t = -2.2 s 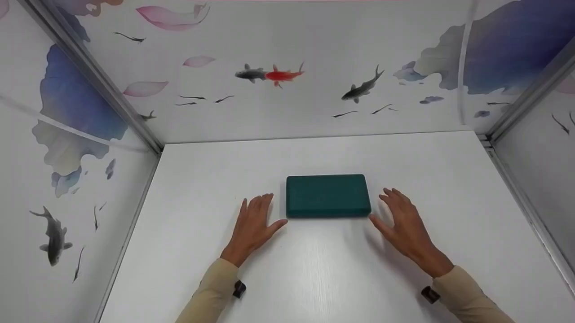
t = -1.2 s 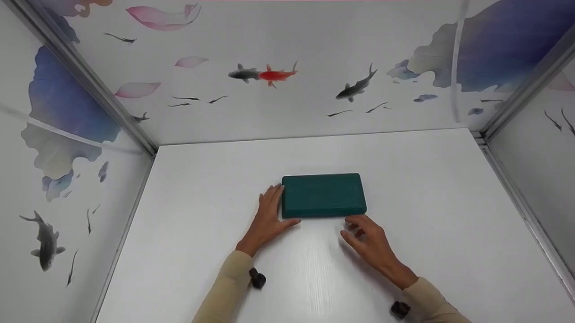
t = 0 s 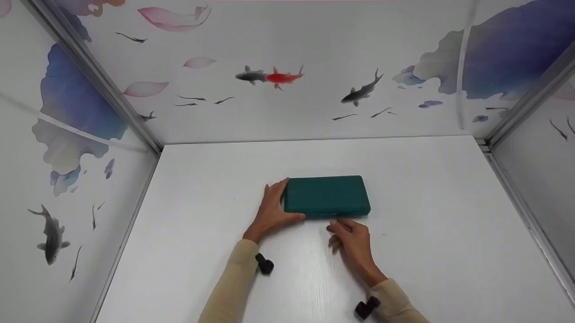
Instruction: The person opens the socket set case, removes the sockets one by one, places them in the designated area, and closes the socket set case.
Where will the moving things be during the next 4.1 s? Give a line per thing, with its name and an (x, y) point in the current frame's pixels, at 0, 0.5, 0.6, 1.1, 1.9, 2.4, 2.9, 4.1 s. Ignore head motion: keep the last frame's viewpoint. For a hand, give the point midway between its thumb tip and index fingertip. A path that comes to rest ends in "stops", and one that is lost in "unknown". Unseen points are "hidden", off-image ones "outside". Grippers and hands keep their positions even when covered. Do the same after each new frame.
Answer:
green socket set case: (327, 196) (327, 197) (328, 197) (328, 196) (327, 199) (328, 205) (325, 211) (327, 212)
left hand: (301, 197) (300, 197) (301, 197) (300, 196) (299, 199) (296, 199) (295, 195) (297, 209)
right hand: (335, 221) (330, 216) (330, 216) (332, 215) (331, 221) (334, 219) (365, 210) (378, 197)

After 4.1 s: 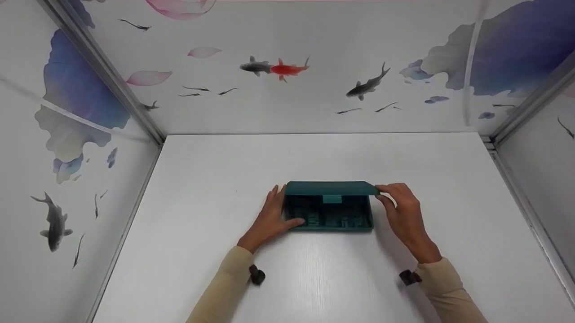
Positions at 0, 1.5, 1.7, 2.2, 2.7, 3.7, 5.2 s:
green socket set case: (329, 205) (330, 190) (330, 189) (329, 190) (329, 195) stops
right hand: (381, 192) (371, 164) (370, 164) (368, 168) (367, 174) (364, 167) (363, 167)

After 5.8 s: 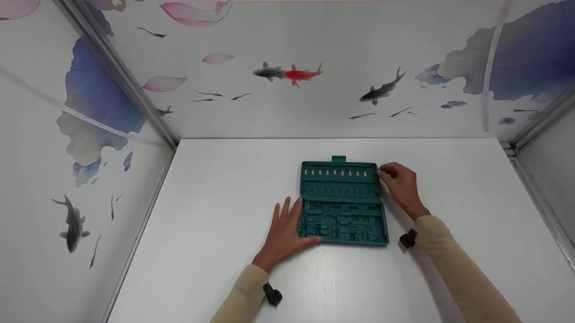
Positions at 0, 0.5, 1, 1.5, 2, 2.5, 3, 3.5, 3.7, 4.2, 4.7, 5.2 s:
small silver bit socket: (379, 170) (398, 184) (399, 190) (400, 190) (399, 191) (398, 191) hidden hidden hidden hidden hidden hidden
right hand: (381, 171) (399, 186) (402, 192) (403, 192) (403, 193) (404, 190) (380, 177) (369, 175) (369, 175) (369, 174) (369, 173) (372, 170)

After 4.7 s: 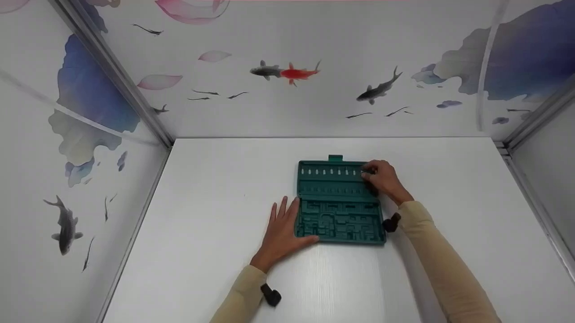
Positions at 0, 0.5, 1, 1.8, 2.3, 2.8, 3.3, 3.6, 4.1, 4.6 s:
small silver bit socket: (363, 171) (365, 166) (386, 167) (404, 188) stops
right hand: (366, 173) (368, 169) (387, 170) (406, 190) (404, 191) (405, 192) (406, 190) (396, 182) (366, 175) (358, 173)

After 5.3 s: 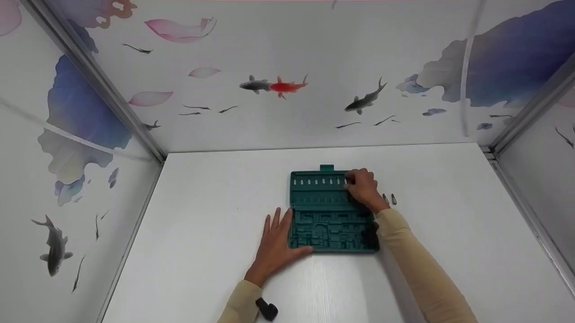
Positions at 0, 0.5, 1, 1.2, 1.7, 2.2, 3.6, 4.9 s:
small silver bit socket: (346, 181) (347, 180) (357, 173) (366, 175) (397, 187) (404, 197) (398, 197) (398, 199)
right hand: (350, 181) (351, 181) (360, 176) (369, 178) (397, 189) (407, 200) (404, 197) (342, 182)

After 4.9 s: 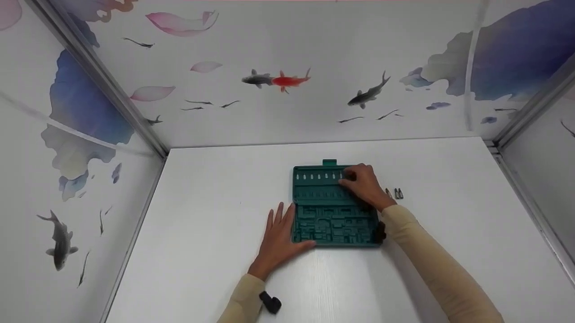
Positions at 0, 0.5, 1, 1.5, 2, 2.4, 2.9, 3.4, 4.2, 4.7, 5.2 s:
small silver bit socket: (341, 176) (341, 176) (343, 172) (353, 165) (385, 171) (407, 180) (410, 191) (406, 191) (405, 192) (405, 193) hidden
right hand: (345, 177) (343, 176) (346, 175) (354, 167) (385, 173) (407, 183) (411, 194) (409, 193) (408, 193) (411, 190) (384, 178)

